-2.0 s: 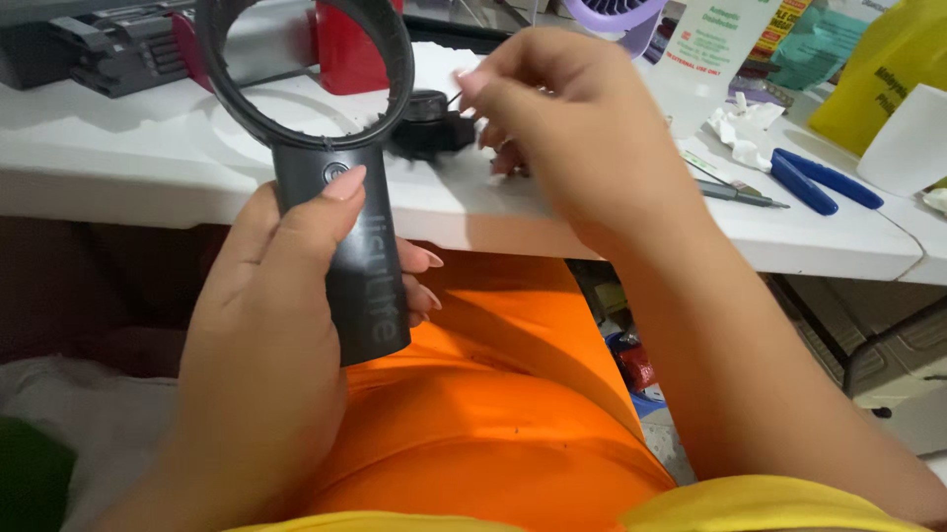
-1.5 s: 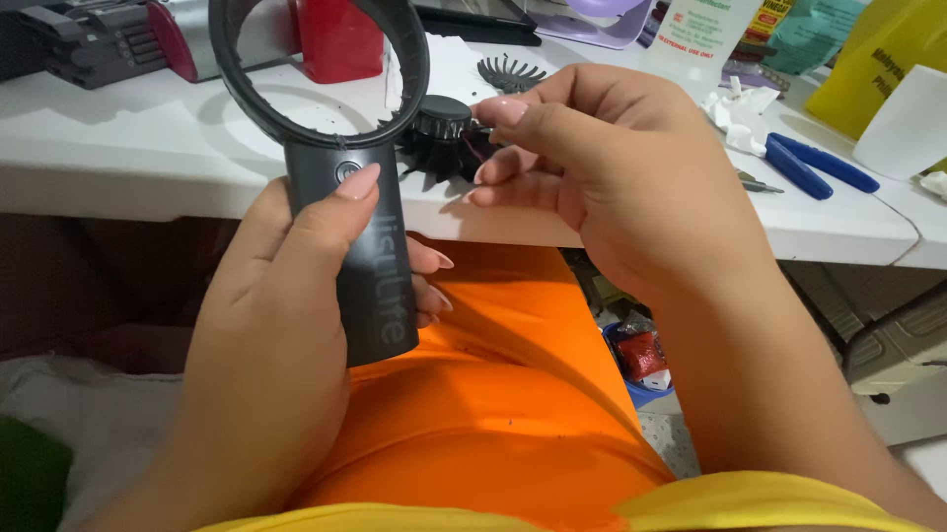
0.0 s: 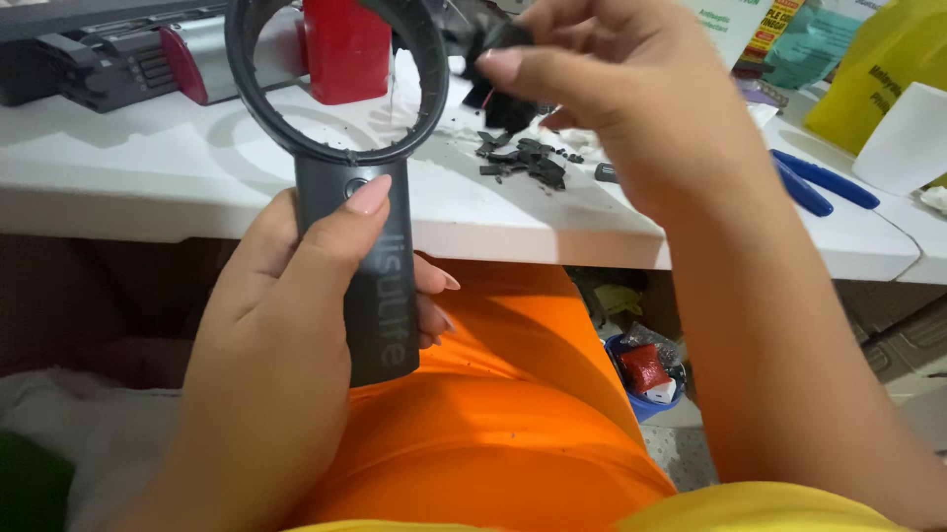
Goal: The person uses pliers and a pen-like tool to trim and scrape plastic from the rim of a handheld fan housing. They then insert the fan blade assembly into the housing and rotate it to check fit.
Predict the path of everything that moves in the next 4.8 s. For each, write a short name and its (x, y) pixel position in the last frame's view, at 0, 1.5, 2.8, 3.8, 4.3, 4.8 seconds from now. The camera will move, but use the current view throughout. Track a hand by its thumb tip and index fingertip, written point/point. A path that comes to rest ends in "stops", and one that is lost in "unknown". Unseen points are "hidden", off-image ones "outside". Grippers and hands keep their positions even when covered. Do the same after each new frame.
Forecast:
black handheld fan housing: (352, 173) (456, 275) (463, 278) (460, 287) (454, 275) (466, 275)
black fan blade and motor assembly: (496, 71) (469, 181) (483, 171) (476, 180) (469, 171) (482, 173)
left hand: (361, 195)/(394, 217) (405, 198)/(475, 219) (402, 143)/(454, 159) (409, 150)/(452, 159) (403, 145)/(445, 147) (349, 94)/(429, 121)
right hand: (501, 64)/(519, 34) (482, 204)/(514, 89) (553, 116)/(497, 111) (528, 128)/(490, 117) (498, 158)/(549, 51) (471, 212)/(498, 110)

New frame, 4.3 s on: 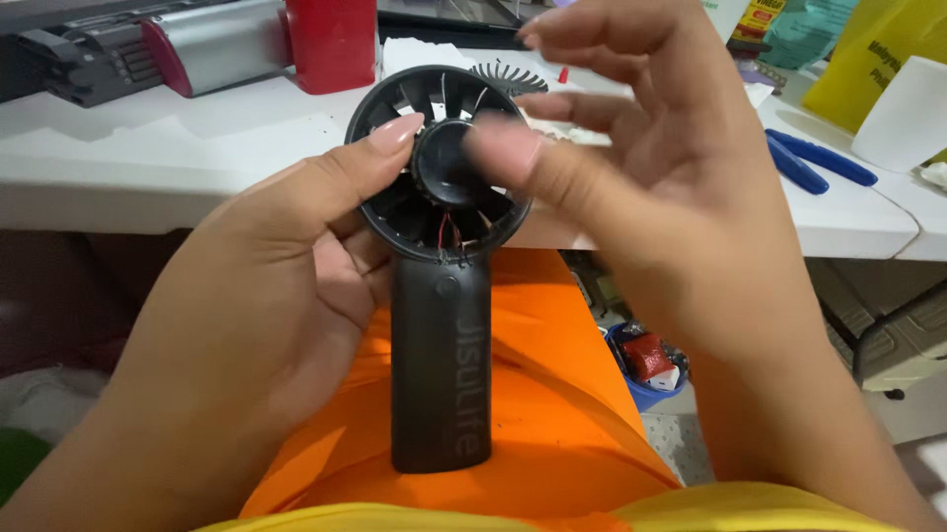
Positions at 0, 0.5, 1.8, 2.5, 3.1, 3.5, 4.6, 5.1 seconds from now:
black handheld fan housing: (441, 270) (454, 270) (473, 271) (469, 276) (472, 272) stops
black fan blade and motor assembly: (447, 164) (456, 164) (476, 161) (473, 166) (475, 161) (480, 158) (484, 167) (491, 158)
left hand: (382, 139)/(427, 140) (325, 88)/(411, 113) (400, 145)/(427, 151) (406, 159)/(431, 152) (431, 202)/(440, 137) (416, 208)/(426, 144) (418, 203)/(434, 155) (383, 171)/(436, 141)
right hand: (477, 149)/(529, 37) (455, 206)/(478, 100) (547, 92)/(503, 86) (541, 168)/(498, 103) (538, 164)/(526, 78) (496, 220)/(510, 109) (500, 225)/(517, 129) (507, 219)/(543, 129)

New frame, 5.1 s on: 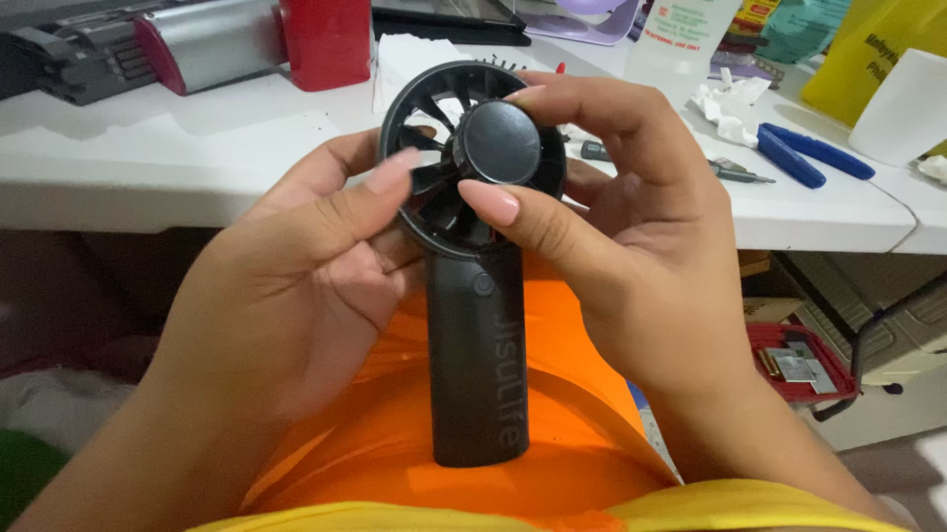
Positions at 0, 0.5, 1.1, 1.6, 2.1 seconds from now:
black handheld fan housing: (473, 267) (474, 264) (467, 259) (360, 272) (411, 279)
black fan blade and motor assembly: (485, 151) (481, 150) (528, 123) (644, 87) (464, 156)
left hand: (376, 164)/(430, 134) (394, 170)/(434, 144) (360, 160)/(433, 136) (366, 160)/(455, 178) (438, 215)/(451, 273)
right hand: (501, 212)/(538, 122) (483, 209)/(519, 112) (555, 157)/(573, 64) (641, 94)/(712, 14) (446, 228)/(435, 55)

